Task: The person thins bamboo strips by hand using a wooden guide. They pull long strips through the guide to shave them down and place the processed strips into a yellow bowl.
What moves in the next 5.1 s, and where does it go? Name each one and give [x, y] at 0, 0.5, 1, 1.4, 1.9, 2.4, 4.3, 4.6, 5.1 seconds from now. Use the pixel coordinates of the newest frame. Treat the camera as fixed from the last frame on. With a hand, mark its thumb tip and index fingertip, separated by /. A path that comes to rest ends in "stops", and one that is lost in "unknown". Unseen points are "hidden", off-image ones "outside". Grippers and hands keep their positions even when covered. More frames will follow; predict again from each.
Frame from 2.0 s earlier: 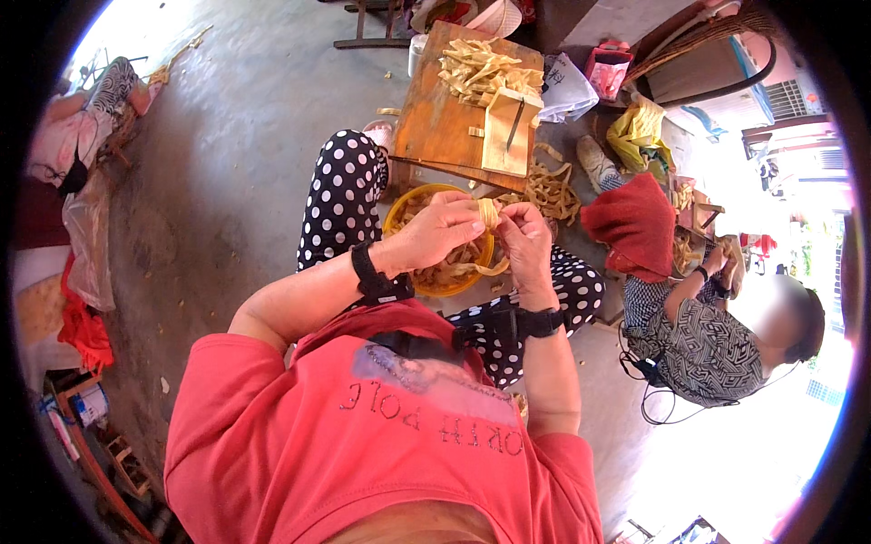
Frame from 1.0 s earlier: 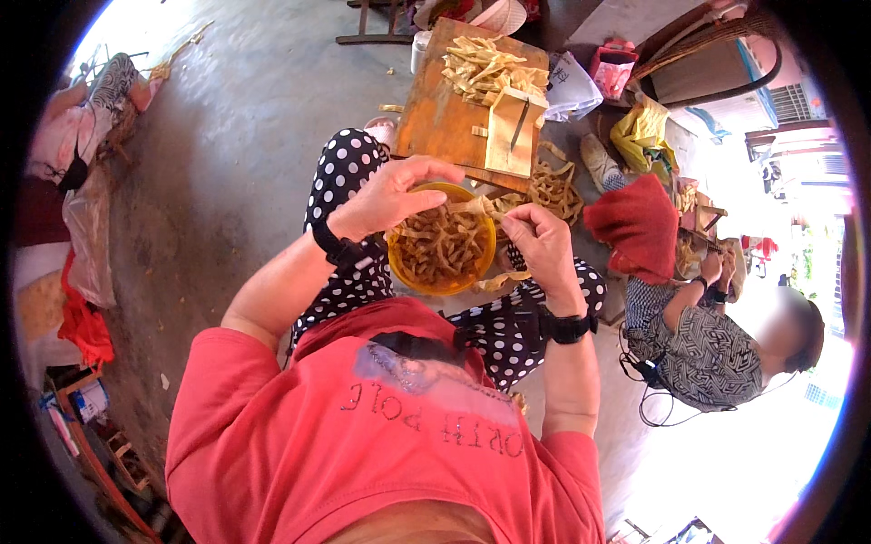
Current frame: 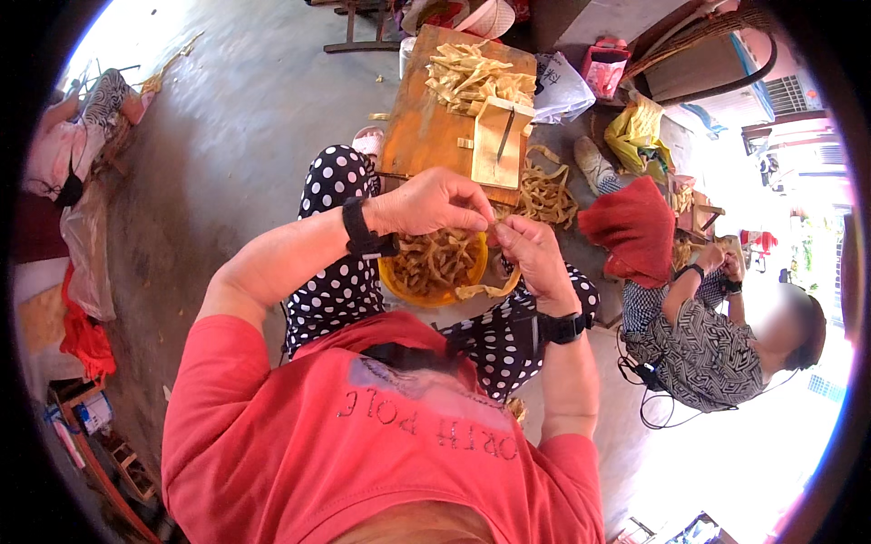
long pale yellow strip: [495, 223] [509, 153] [531, 214] [491, 233] [482, 236] [488, 243] [477, 220] [491, 222] [506, 175]
left hand: [487, 235]/[497, 224] [494, 146]/[497, 151] [468, 159]/[474, 165] [476, 216]/[483, 211] [470, 236]/[483, 228] [486, 256]/[505, 248] [462, 206]/[482, 176] [488, 230]/[497, 221] [499, 167]/[495, 167]
right hand: [508, 236]/[503, 250] [539, 170]/[538, 171] [556, 185]/[548, 188] [508, 226]/[499, 220] [505, 247]/[503, 254] [498, 244]/[481, 274] [503, 236]/[505, 238] [504, 231]/[507, 234] [529, 190]/[527, 189]

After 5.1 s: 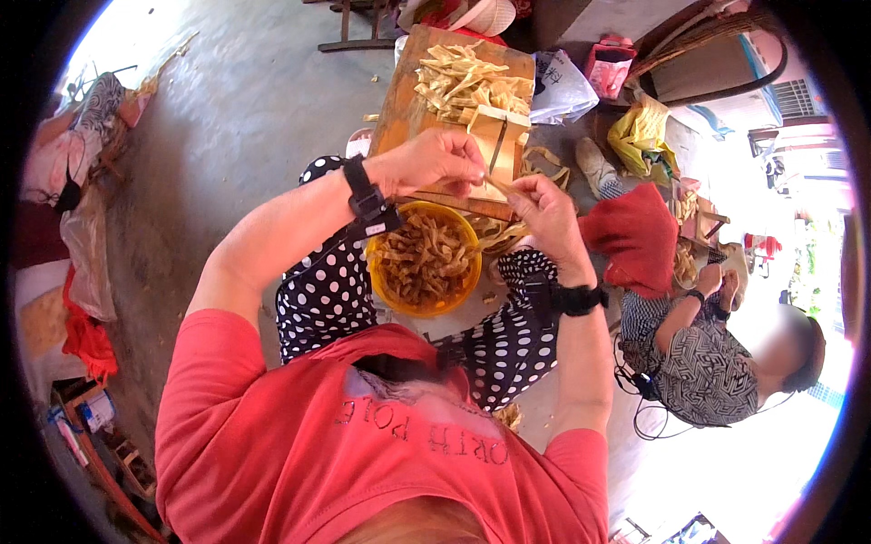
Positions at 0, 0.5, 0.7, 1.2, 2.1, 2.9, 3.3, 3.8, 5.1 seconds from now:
long pale yellow strip: [498, 186] [527, 201] [524, 207] [464, 231] [449, 243] [468, 226] [465, 250] [470, 243] [472, 239]
left hand: [490, 179]/[486, 179] [475, 147]/[475, 150] [448, 175]/[455, 178] [446, 232]/[451, 233] [449, 246]/[461, 264] [473, 282]/[487, 242] [466, 268]/[469, 270] [467, 266]/[473, 258] [446, 237]/[476, 210]
right hand: [523, 202]/[521, 200] [542, 182]/[541, 187] [545, 205]/[540, 207] [490, 237]/[487, 237] [477, 243]/[473, 256] [502, 235]/[490, 223] [491, 252]/[490, 253] [484, 247]/[489, 233] [504, 252]/[500, 257]

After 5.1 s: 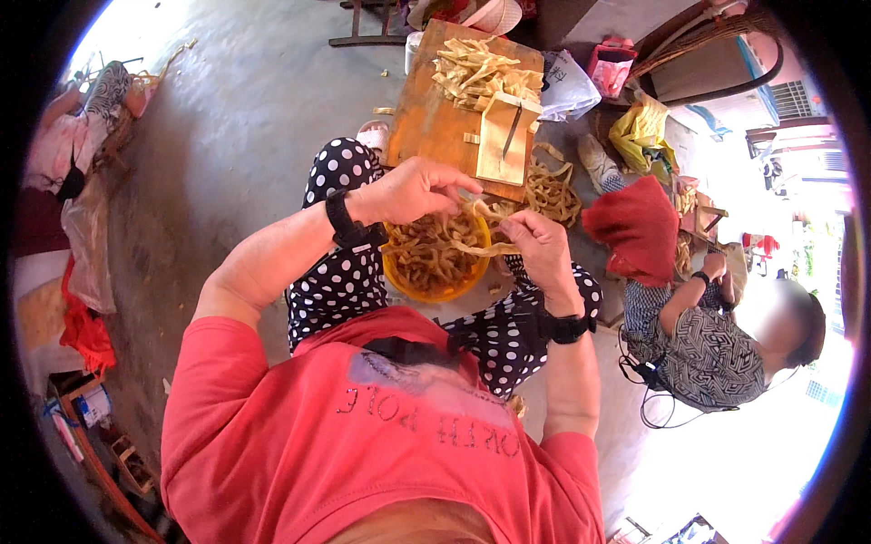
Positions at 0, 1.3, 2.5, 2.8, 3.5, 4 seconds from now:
long pale yellow strip: [486, 218] [532, 209] [477, 234] [483, 228] [492, 208] [480, 242]
left hand: [461, 214]/[490, 190] [475, 153]/[481, 158] [476, 241]/[474, 256] [484, 237]/[494, 242] [496, 254]/[509, 226] [484, 241]/[491, 235]
right hand: [516, 231]/[513, 237] [557, 187]/[554, 188] [498, 223]/[495, 232] [501, 226]/[483, 262] [525, 222]/[520, 216] [496, 219]/[502, 212]

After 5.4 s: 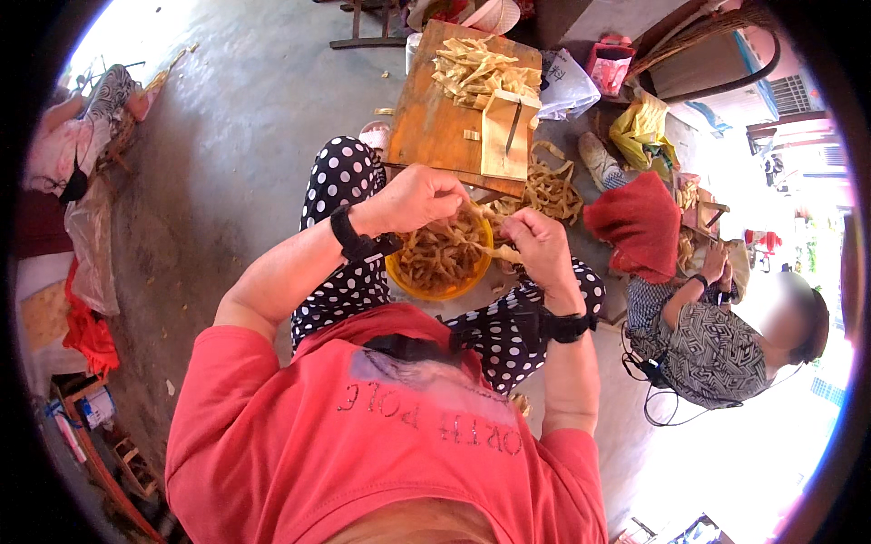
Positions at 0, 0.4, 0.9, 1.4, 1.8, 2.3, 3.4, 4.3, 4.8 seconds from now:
long pale yellow strip: [490, 220] [497, 219] [517, 155] [532, 175] [508, 198] [484, 226] [490, 206] [487, 207] [487, 219]
left hand: [466, 211]/[471, 215] [497, 215]/[508, 210] [498, 145]/[501, 151] [488, 138]/[490, 142] [469, 198]/[476, 195] [460, 208]/[467, 207] [491, 244]/[509, 232] [483, 238]/[493, 231] [488, 218]/[489, 212]
right hand: [516, 226]/[514, 237] [519, 214]/[514, 233] [542, 171]/[539, 177] [547, 168]/[545, 176] [540, 207]/[527, 202] [511, 233]/[509, 240] [518, 214]/[503, 207] [499, 218]/[505, 209] [514, 209]/[498, 221]

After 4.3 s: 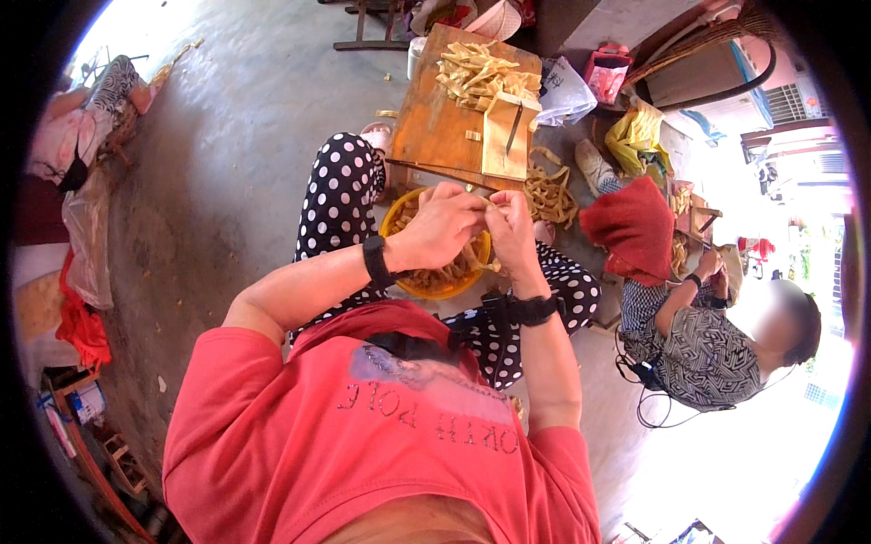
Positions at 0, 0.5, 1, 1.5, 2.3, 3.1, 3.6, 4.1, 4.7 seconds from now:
long pale yellow strip: [486, 207] [486, 217] [492, 211] [501, 208] [513, 146] [490, 200] [476, 226] [471, 213] [495, 208]
left hand: [482, 236]/[492, 230] [487, 216]/[489, 210] [491, 224]/[512, 199] [498, 211]/[503, 208] [501, 142]/[501, 144] [478, 196]/[480, 196] [471, 210]/[481, 195] [484, 221]/[495, 228] [497, 249]/[515, 224]
right hand: [498, 217]/[503, 209] [513, 209]/[497, 220] [504, 230]/[505, 230] [516, 221]/[517, 224] [542, 159]/[541, 160] [514, 207]/[510, 204] [504, 231]/[502, 238] [500, 224]/[487, 246] [521, 213]/[504, 204]

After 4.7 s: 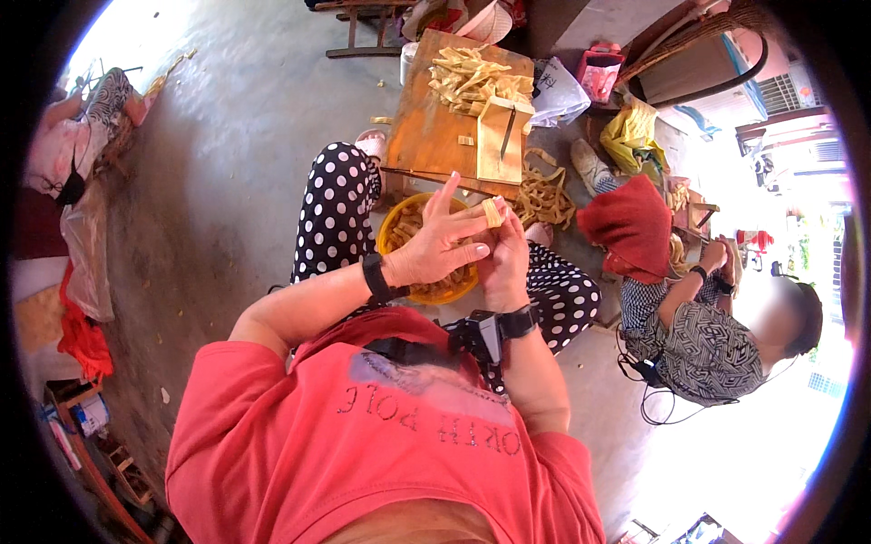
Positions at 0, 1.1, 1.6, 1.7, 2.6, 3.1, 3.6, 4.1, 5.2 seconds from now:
long pale yellow strip: [491, 212] [481, 218] [488, 212] [491, 213] [476, 212] [473, 205] [473, 203] [471, 201] [502, 181]
left hand: [494, 253]/[512, 228] [485, 228]/[490, 236] [488, 241]/[496, 234] [486, 237]/[496, 229] [480, 203]/[488, 192] [468, 207]/[477, 204] [469, 207]/[474, 204] [469, 202]/[471, 202] [494, 177]/[496, 178]
right hand: [518, 216]/[501, 208] [510, 222]/[516, 222] [500, 218]/[507, 213] [504, 219]/[510, 212] [506, 216]/[497, 204] [501, 227]/[502, 210] [496, 228]/[500, 208] [492, 225]/[498, 206] [526, 195]/[525, 194]

